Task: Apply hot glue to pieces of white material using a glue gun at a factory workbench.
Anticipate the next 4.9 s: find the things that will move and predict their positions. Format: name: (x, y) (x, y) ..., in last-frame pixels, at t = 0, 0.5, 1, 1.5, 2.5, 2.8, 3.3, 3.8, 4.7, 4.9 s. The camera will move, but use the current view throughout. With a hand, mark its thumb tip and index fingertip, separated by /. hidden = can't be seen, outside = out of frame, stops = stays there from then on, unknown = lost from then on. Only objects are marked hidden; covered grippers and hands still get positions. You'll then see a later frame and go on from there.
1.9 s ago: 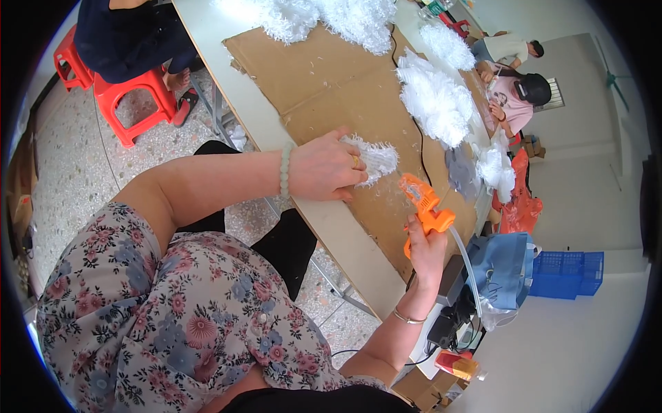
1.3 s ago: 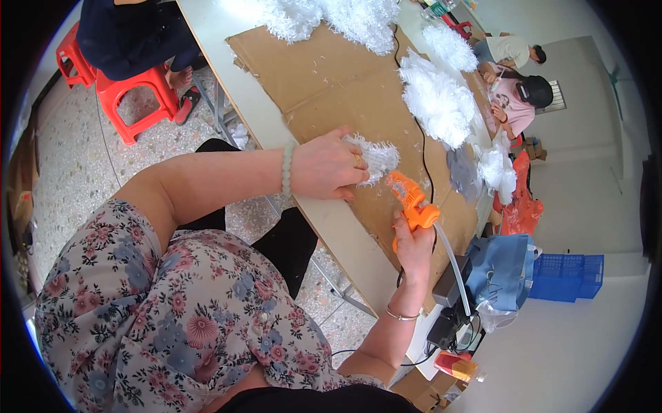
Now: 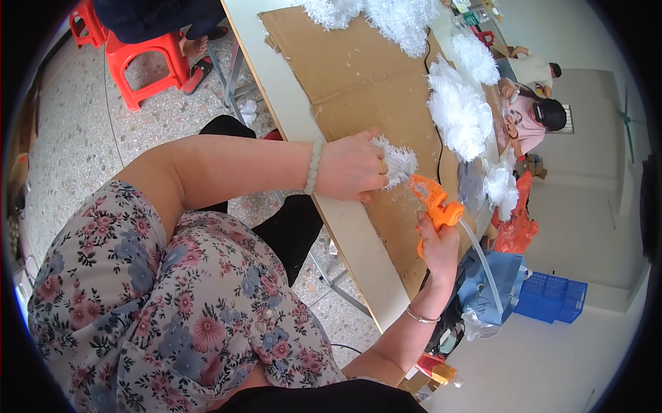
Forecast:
orange hot glue gun: (434, 201) (438, 200) (439, 199) (443, 206) (428, 209) (429, 209) (428, 204) (435, 211) (436, 214) (427, 219)
right hand: (423, 214)/(425, 216) (425, 215)/(429, 215) (427, 210)/(430, 214) (429, 216)/(430, 216) (414, 218)/(417, 216) (414, 218)/(419, 218) (417, 211)/(420, 210) (420, 217)/(419, 217) (417, 222)/(422, 218) (414, 228)/(419, 223)

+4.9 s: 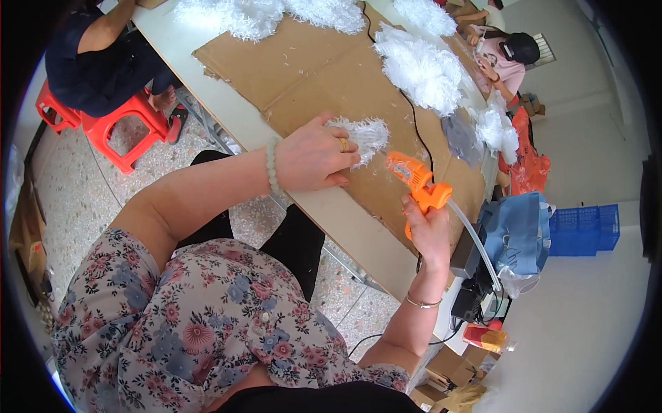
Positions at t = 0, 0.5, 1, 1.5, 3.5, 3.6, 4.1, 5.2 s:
orange hot glue gun: (418, 183) (401, 184) (410, 185) (396, 185) (435, 168) (433, 169) (436, 178) (459, 198)
white fluffy fabric piece: (362, 138) (363, 136) (362, 137) (365, 135) (341, 118) (335, 110) (248, 6) hidden
left hand: (340, 180)/(350, 160) (341, 176)/(352, 153) (335, 175)/(351, 153) (340, 171)/(360, 146) (325, 101)/(350, 82) (321, 93)/(342, 77) outside (426, 76)/(440, 70)
right hand: (406, 197)/(411, 190) (391, 201)/(397, 196) (394, 206)/(399, 200) (386, 205)/(392, 199) (423, 169)/(417, 166) (422, 170)/(415, 169) (426, 181)/(417, 181) (455, 194)/(441, 188)

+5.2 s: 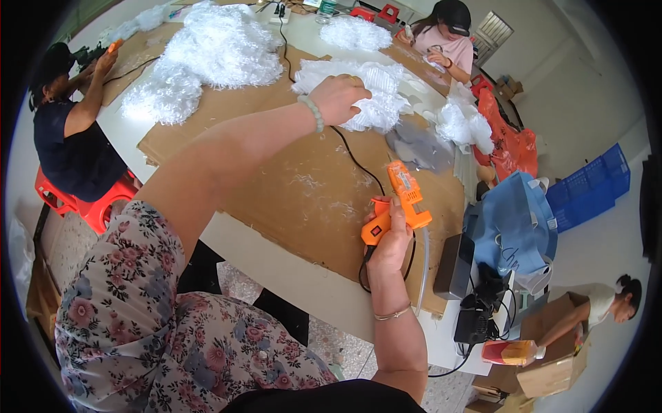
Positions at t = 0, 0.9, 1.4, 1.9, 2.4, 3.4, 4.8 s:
orange hot glue gun: (405, 201) (405, 203) (405, 194) (404, 194) (413, 192) (371, 187) (369, 188)
white ribbed fabric piece: (374, 91) (332, 163) (298, 151) (300, 150) (325, 203) (323, 194) (302, 189)
left hand: (355, 109)/(366, 99) (345, 132)/(350, 127) (273, 128)/(283, 116) (296, 169)/(296, 167) (354, 181)/(358, 181) (298, 196)/(312, 193) (299, 162)/(299, 151)
right hand: (398, 199)/(388, 199) (397, 202)/(389, 198) (401, 193)/(393, 192) (398, 193)/(389, 191) (402, 193)/(398, 189) (358, 194)/(355, 188) (357, 195)/(353, 187)

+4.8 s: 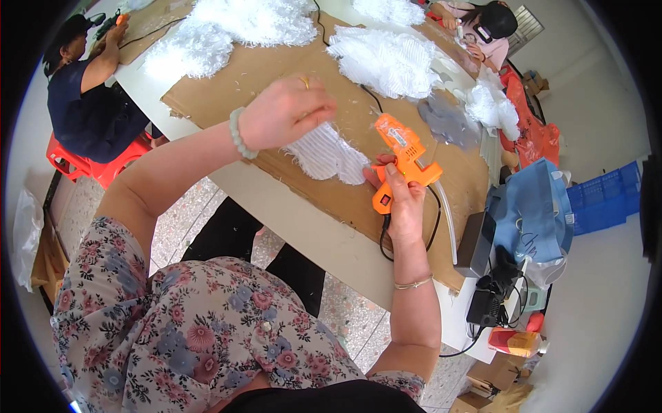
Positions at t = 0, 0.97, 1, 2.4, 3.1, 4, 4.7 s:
orange hot glue gun: (405, 158) (455, 184) (455, 179) (411, 175) (453, 191) stops
white ribbed fabric piece: (326, 153) (314, 159) (314, 159) (330, 167) (324, 180) stops
left hand: (327, 120)/(327, 107) (342, 133)/(362, 119) (339, 132)/(359, 117) (341, 200)/(338, 191) (406, 74)/(414, 73) (423, 113)/(429, 101) (427, 123)/(437, 99)
right hand: (391, 165)/(386, 156) (435, 181)/(433, 178) (435, 179)/(430, 176) (398, 181)/(391, 177) (436, 185)/(429, 182) stops

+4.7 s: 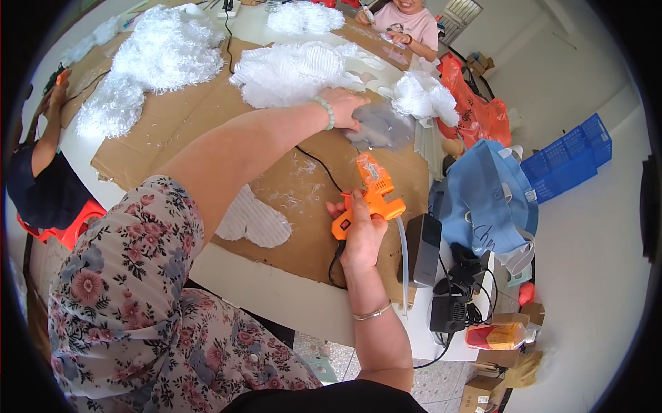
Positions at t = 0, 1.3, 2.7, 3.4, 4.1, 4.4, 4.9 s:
orange hot glue gun: (375, 194) (380, 193) (331, 198) stops
white ribbed fabric piece: (251, 219) (251, 219) (255, 210) stops
clear plastic cutout: (376, 124) (252, 186) (264, 199) stops
left hand: (356, 129)/(364, 102) (230, 169)/(235, 165) (231, 188)/(244, 189) (231, 216)/(240, 199) (233, 210)/(237, 195) (235, 217)/(243, 195) (238, 220)/(244, 207)
right hand: (357, 192)/(353, 191) (366, 190)/(362, 186) (317, 210)/(313, 204) stops

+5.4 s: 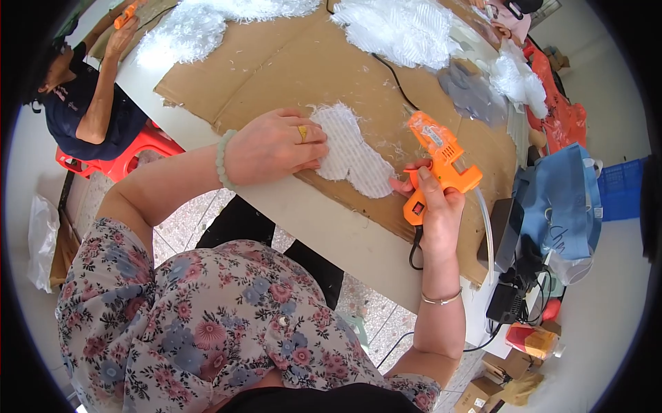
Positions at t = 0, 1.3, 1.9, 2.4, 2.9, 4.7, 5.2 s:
orange hot glue gun: (442, 160) (437, 157) (442, 157) (455, 163) (448, 232) (436, 201) (426, 182)
white ribbed fabric piece: (349, 151) (349, 149) (350, 150) (360, 156) (366, 161) (360, 157) (358, 156)
clear plastic cutout: (354, 149) (354, 146) (355, 148) (363, 156) (368, 160) (363, 156) (360, 156)
left hand: (314, 164)/(319, 150) (315, 171)/(322, 154) (317, 167)/(325, 150) (333, 179)/(342, 164) (331, 195)/(351, 172) (338, 193)/(328, 181) (339, 192)/(326, 182)
right hand: (424, 169)/(418, 162) (418, 173)/(412, 165) (420, 172)/(416, 163) (435, 182)/(432, 171) (430, 258)/(436, 242) (425, 229)/(434, 219) (417, 209)/(425, 201)

